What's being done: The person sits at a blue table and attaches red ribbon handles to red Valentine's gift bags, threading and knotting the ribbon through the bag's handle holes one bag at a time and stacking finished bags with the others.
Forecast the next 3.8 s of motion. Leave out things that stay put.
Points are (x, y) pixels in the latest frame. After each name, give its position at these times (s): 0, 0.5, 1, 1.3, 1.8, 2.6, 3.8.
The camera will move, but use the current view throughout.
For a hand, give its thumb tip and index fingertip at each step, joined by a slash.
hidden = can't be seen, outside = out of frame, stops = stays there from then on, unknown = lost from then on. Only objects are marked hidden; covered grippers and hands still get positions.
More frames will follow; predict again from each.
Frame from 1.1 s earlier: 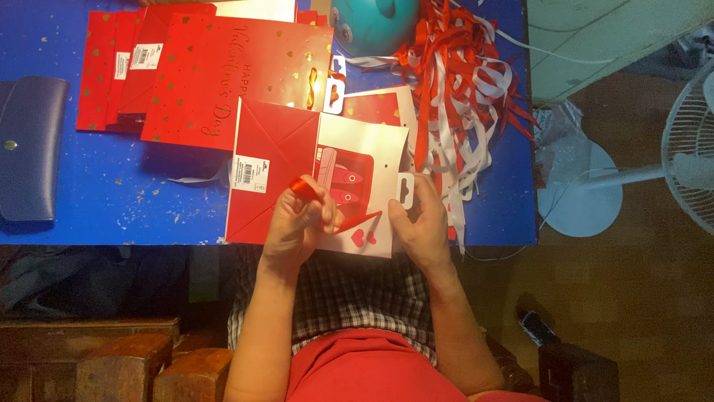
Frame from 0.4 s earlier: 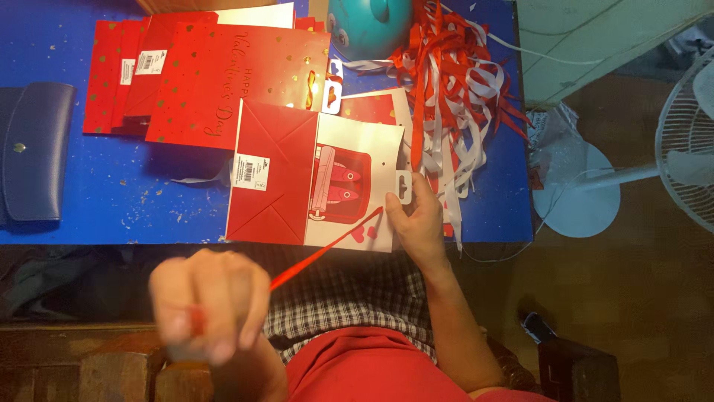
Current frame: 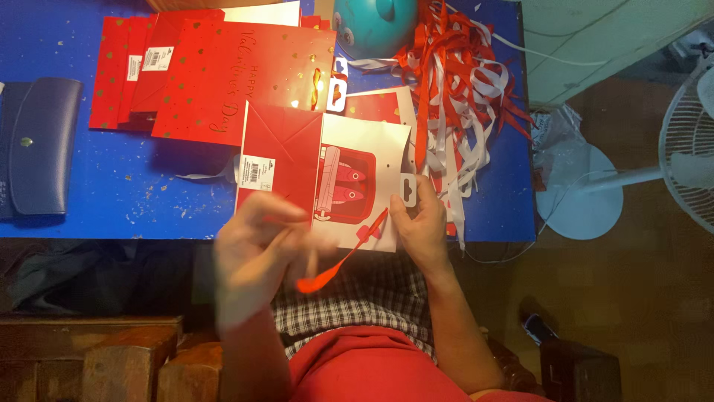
red and white gift bag with truck picture: (324, 176) (319, 180) (316, 201) stops
red ribbon handle: (340, 264) (355, 258) (345, 272) (354, 278) (351, 281) (351, 265) (400, 174)
left hand: (297, 227)/(300, 213) (374, 180)/(371, 187) (370, 188)/(359, 194) (377, 187)/(365, 197) (374, 183)/(360, 197) (379, 179)/(357, 188) (377, 181)/(361, 192)
right hand: (393, 197)/(396, 179) (389, 206)/(395, 169) (387, 222)/(384, 182) (405, 221)/(388, 189) (375, 188)/(380, 189) (378, 184)/(378, 180) (417, 168)/(415, 164)

